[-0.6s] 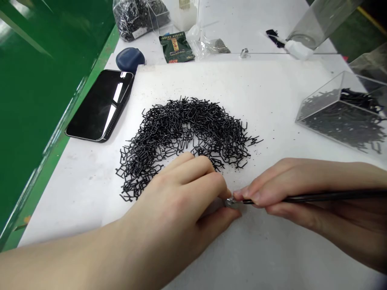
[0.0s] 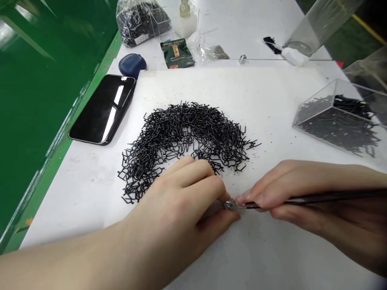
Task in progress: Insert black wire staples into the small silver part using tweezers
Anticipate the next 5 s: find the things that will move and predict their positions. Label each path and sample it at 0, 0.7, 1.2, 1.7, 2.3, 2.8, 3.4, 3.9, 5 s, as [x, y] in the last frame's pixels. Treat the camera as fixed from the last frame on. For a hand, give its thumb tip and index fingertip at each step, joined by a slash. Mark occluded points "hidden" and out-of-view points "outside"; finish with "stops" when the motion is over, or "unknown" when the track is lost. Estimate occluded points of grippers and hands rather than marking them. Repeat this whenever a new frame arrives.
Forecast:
black tweezers: [314, 200] [327, 205] stops
small silver metal part: [229, 205] [227, 204] [227, 206] [227, 205] [226, 181] [229, 173] [235, 174] [237, 174] [239, 185]
black wire staple: hidden hidden hidden [237, 116] [273, 145] [262, 158] [269, 176] [267, 178] [267, 189]
left hand: [226, 198]/[221, 210] [219, 203]/[233, 206] [221, 205]/[231, 209] [221, 212]/[236, 215] [219, 202]/[254, 176] [247, 186]/[241, 168] [262, 201]/[246, 167] [272, 188]/[249, 162] [271, 217]/[245, 176]
right hand: [258, 223]/[247, 211] [313, 159]/[289, 159] [226, 139]/[214, 141] [239, 114]/[236, 124] [261, 149]/[273, 147] [252, 163]/[269, 142] [262, 178]/[297, 183] unknown

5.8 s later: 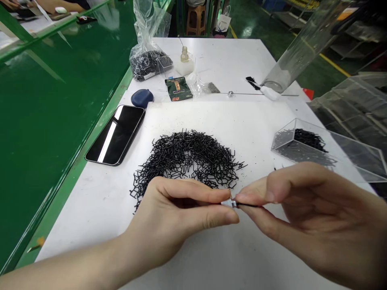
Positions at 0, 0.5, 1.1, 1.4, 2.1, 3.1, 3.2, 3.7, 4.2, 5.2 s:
black tweezers: [279, 168] [279, 168] [279, 168] [279, 168] [279, 168] [279, 168] [279, 168] [326, 218] [309, 204] [271, 174]
small silver metal part: [230, 204] [231, 202] [223, 192] [225, 205] [228, 229] [228, 229] [227, 228] [223, 222] stops
black wire staple: [250, 205] [251, 203] [264, 177] [265, 176] [261, 185] [336, 121] hidden hidden hidden hidden
left hand: [256, 230]/[235, 196] [258, 233]/[233, 196] [235, 207]/[243, 182] [236, 240]/[253, 254] [233, 251]/[265, 190] [210, 230]/[254, 224] [212, 230]/[257, 235] [218, 220]/[238, 222] [219, 218]/[231, 227] [221, 216]/[227, 223]
right hand: [243, 203]/[270, 209] [245, 201]/[272, 206] [249, 186]/[289, 171] [252, 180]/[294, 166] [248, 186]/[285, 180] [328, 123]/[341, 122] [338, 127]/[335, 129] [276, 191]/[266, 173] unknown

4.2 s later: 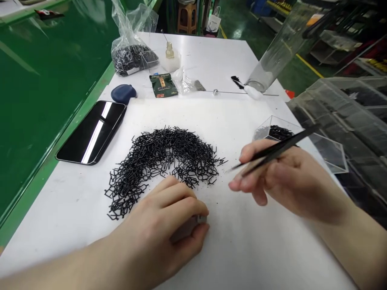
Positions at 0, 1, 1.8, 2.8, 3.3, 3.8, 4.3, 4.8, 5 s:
black tweezers: [267, 195] [257, 176] [255, 174] [253, 175] [250, 190] [247, 199] [247, 198] [256, 174] [256, 174]
small silver metal part: [201, 218] [203, 218] [204, 217] [205, 216] [205, 210] stops
left hand: [197, 215]/[208, 223] [200, 213]/[205, 219] [198, 208]/[207, 218] [200, 210]/[208, 219] [201, 209]/[208, 215] [202, 207]/[207, 212] [203, 208]/[206, 215] [202, 206]/[208, 211] [202, 204]/[208, 211]

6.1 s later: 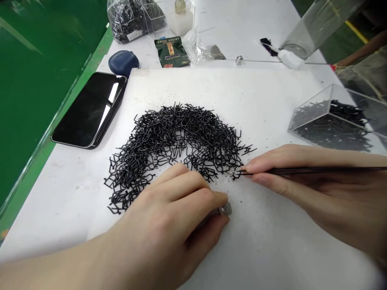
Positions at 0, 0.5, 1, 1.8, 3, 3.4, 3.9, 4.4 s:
black tweezers: [314, 170] [319, 172] [315, 172] [312, 176] [307, 199] [309, 198] [311, 200] [313, 199]
right hand: [248, 173]/[249, 176] [244, 179]/[249, 179] [244, 178]/[248, 177] [243, 180]/[247, 179] [251, 216]/[249, 218] [249, 215]/[248, 219] [252, 218]/[249, 219] [252, 217]/[251, 220]

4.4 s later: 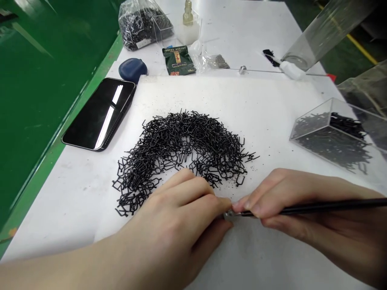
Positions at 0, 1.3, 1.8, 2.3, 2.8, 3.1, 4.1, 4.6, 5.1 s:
black tweezers: [314, 208] [349, 217] [317, 224] stops
black wire staple: hidden hidden hidden [234, 129] [256, 131] [243, 132] [248, 138] [248, 135] [251, 140]
left hand: [225, 210]/[224, 220] [218, 212]/[231, 213] [220, 214]/[226, 218] [220, 218]/[228, 220] [219, 220]/[231, 225] [217, 222]/[232, 226] [217, 214]/[241, 209] [217, 217]/[242, 214] [219, 218]/[243, 216]
right hand: [255, 223]/[255, 226] [305, 193]/[290, 188] [227, 155]/[214, 154] [243, 135]/[237, 143] [255, 129]/[254, 131] [250, 138]/[248, 138] [249, 142]/[250, 143] [248, 146]/[258, 147] [241, 149]/[260, 152]

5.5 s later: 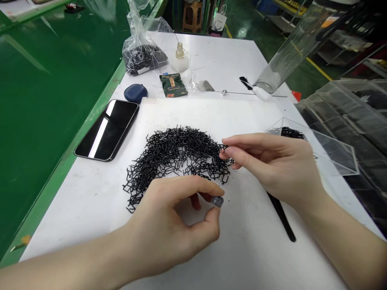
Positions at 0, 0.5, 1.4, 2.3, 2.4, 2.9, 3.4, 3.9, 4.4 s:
right hand: [224, 151]/[223, 145] [230, 144]/[222, 140] [223, 149]/[225, 151] [220, 148]/[221, 145] [220, 148]/[223, 149] [222, 145]/[221, 146] [223, 149]/[226, 140] [223, 147]/[221, 145] [227, 145]/[214, 140]

